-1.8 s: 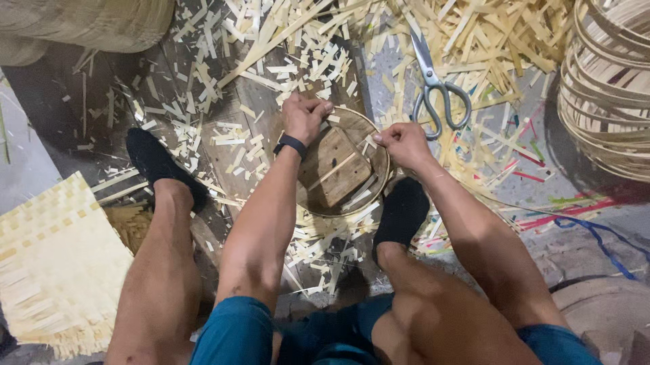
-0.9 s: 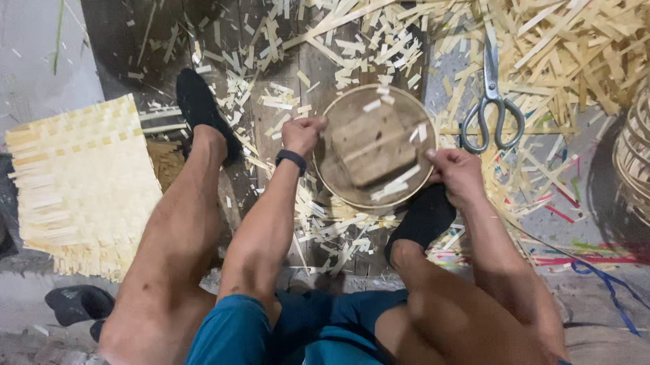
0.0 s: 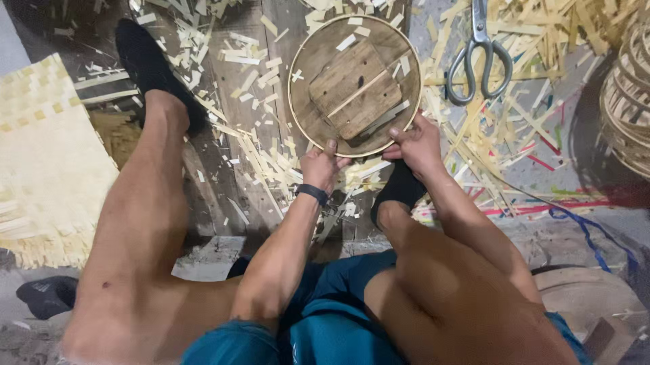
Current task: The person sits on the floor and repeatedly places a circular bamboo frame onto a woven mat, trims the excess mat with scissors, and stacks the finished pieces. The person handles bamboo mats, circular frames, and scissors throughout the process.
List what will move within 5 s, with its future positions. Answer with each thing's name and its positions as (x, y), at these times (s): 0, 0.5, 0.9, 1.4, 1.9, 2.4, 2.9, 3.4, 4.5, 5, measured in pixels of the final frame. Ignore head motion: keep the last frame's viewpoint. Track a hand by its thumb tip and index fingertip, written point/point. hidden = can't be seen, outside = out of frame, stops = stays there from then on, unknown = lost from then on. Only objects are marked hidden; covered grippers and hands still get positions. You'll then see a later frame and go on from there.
round woven bamboo tray: (354, 86) (358, 55) (388, 38) (266, 45) (330, 80) (344, 63) outside outside hidden hidden
round wooden mold with block handle: (354, 88) (379, 64) (409, 53) (432, 89) (349, 59) stops
left hand: (332, 140)/(332, 152) (343, 113)/(329, 83) (349, 90)/(343, 61) (164, 19)/(192, 22) (260, 22)/(269, 34) (403, 121)/(407, 88) outside outside (147, 151)/(78, 147) outside
right hand: (391, 131)/(395, 116) (392, 80)/(445, 32) (398, 81)/(437, 42) (466, 102)/(431, 86) (425, 122)/(416, 117) (406, 139)/(410, 142) (405, 132)/(410, 136) (409, 128)/(411, 125) (408, 119)/(410, 119) (411, 118)/(415, 122)

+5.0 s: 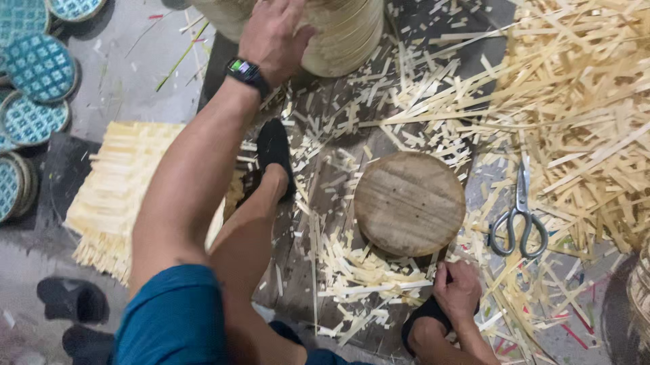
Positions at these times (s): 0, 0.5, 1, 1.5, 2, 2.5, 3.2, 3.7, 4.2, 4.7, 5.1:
large metal scissors: (521, 206) (521, 206) (521, 206) (521, 206) (521, 206) (521, 206) (521, 206) (521, 206) (521, 206) (555, 230) (634, 352)
woven bamboo mat: (137, 193) (137, 193) (137, 193) (137, 193) (138, 180) (414, 227) (422, 212) (440, 199) stops
left hand: (307, 28)/outside outside (300, 3)/outside (270, 84)/(258, 42) (169, 184)/(168, 189) (368, 278)/(384, 259) (362, 207)/(349, 205) (308, 166)/(313, 162) (312, 162)/(311, 159) (316, 134)/(309, 124) (286, 143)/(281, 134)
right hand: (441, 264)/(444, 269) (441, 265)/(443, 264) (441, 264)/(444, 264) (442, 264)/(444, 266) (441, 274)/(443, 276) (478, 251)/(461, 242) (475, 245)/(493, 240) outside (608, 339)/(624, 340) (514, 256)/(540, 252) (567, 346)/(579, 339)

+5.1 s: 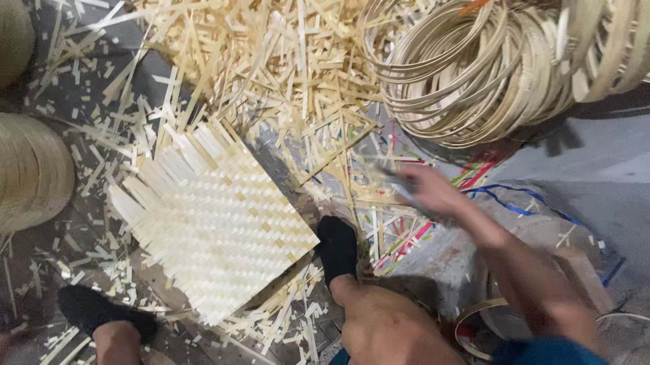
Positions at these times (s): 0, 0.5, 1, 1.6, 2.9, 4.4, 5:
large metal scissors: (401, 182) (501, 101) (609, 44) (598, 105) (354, 187) stops
thin bamboo hoop: hidden hidden hidden hidden (496, 87) (240, 233) (234, 231)
bundle of bamboo hoops: (607, 46) (529, 43) (537, 26) (509, 67) (464, 92) stops
left hand: (78, 316)/(63, 317) (118, 309)/(103, 310) (113, 308)/(97, 310) (108, 319)/(91, 319) (43, 360)/(24, 358) (155, 266)/(170, 280) (185, 270)/(176, 262)
right hand: (396, 200)/(399, 184) (505, 140)/(526, 130) (587, 63)/(588, 87) (571, 118)/(594, 151) (485, 106)/(479, 105) (281, 155)/(300, 177) (275, 188)/(276, 178)

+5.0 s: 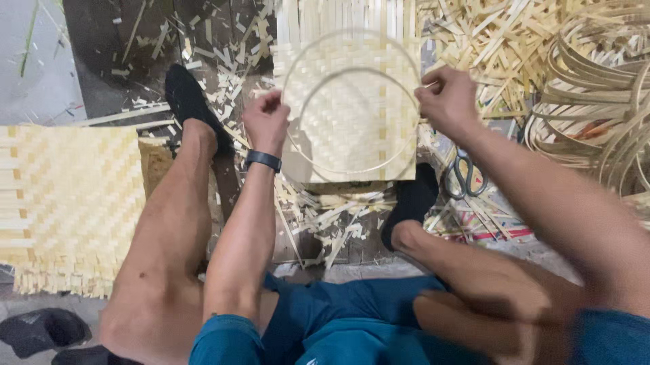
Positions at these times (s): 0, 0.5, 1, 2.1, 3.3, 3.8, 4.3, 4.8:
woven bamboo mat: (347, 93) (347, 93) (347, 93) (347, 93) (348, 103) (342, 120) (342, 131) (342, 131)
thin bamboo hoop: (351, 103) (348, 105) (348, 105) (346, 110) (348, 106) (343, 118) (349, 118) (345, 123)
left hand: (286, 105)/(281, 93) (293, 112)/(288, 104) (290, 110)/(286, 103) (328, 59)/(322, 56) (336, 56)/(334, 63) (332, 60)/(323, 71) (321, 56)/(307, 36) (288, 104)/(289, 112)
right hand: (420, 92)/(425, 85) (405, 96)/(409, 91) (405, 97)/(409, 91) (324, 179)/(317, 126) (351, 56)/(355, 50) (377, 61)/(379, 76) (311, 56)/(309, 58) (289, 78)/(321, 81)

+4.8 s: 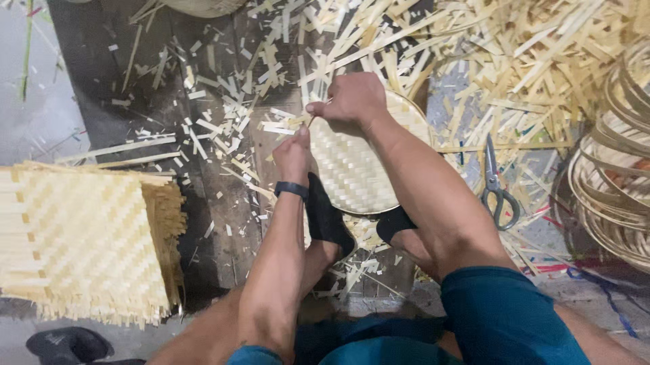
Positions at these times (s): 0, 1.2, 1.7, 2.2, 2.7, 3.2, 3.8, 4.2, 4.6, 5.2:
round wooden mold with block handle: hidden hidden (387, 137) (384, 140) (400, 145) (391, 151) (388, 143) (384, 145) (383, 148) (382, 152)
large metal scissors: (493, 185) (493, 185) (493, 185) (493, 185) (493, 185) (482, 180) (495, 205) (451, 147) (449, 139) (453, 139)
woven bamboo mat: (361, 154) (364, 145) (384, 129) (380, 138) (395, 144) (387, 150) (384, 141) (381, 143) (376, 146) (370, 150)
thin bamboo hoop: (368, 152) (367, 151) (387, 139) (384, 140) (400, 145) (391, 151) (388, 143) (384, 145) (383, 148) (382, 152)
left hand: (305, 129)/(306, 134) (300, 138)/(304, 138) (296, 140)/(308, 136) (312, 139)/(306, 131) (344, 135)/(327, 118) (406, 180)/(370, 121) (423, 150)/(373, 116) (420, 159)/(380, 117) (414, 167)/(387, 119) (398, 184)/(396, 127)
right hand: (307, 110)/(342, 109) (420, 146)/(428, 152) (468, 127)/(444, 121) (379, 178)/(352, 120) (373, 179)/(381, 123) (472, 205)/(504, 188) (477, 220)/(484, 215) (451, 170)/(471, 159) (449, 159)/(471, 150) (457, 157)/(474, 152)

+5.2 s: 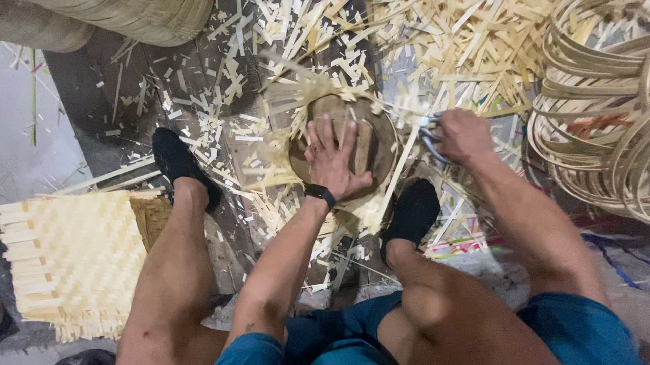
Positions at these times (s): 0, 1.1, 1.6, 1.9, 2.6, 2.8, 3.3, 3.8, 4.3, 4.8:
round wooden mold with block handle: (343, 147) (341, 155) (341, 157) (343, 159) (335, 160) stops
large metal scissors: (421, 123) (390, 117) (392, 121) (398, 118) (397, 122) (400, 122) (381, 118) (381, 122) (374, 120) (388, 122)
woven bamboo mat: (340, 147) (337, 153) (337, 155) (339, 157) (332, 158) (338, 160) stops
thin bamboo hoop: (343, 147) (341, 155) (341, 157) (343, 159) (335, 160) stops
left hand: (368, 177)/(351, 121) (378, 151)/(319, 125) (375, 174)/(339, 122) (368, 188)/(355, 129) (368, 167)/(326, 131) (369, 175)/(338, 131) (361, 191)/(354, 137) (365, 188)/(325, 131) (341, 185)/(345, 131) (365, 191)/(331, 134)
right hand: (429, 140)/(448, 132) (402, 134)/(423, 113) (414, 128)/(422, 122) (413, 121)/(420, 112) (416, 134)/(423, 127) (426, 150)/(437, 130) (408, 126)/(416, 126) (408, 125)/(421, 120) (405, 130)/(416, 113) (407, 131)/(422, 125)

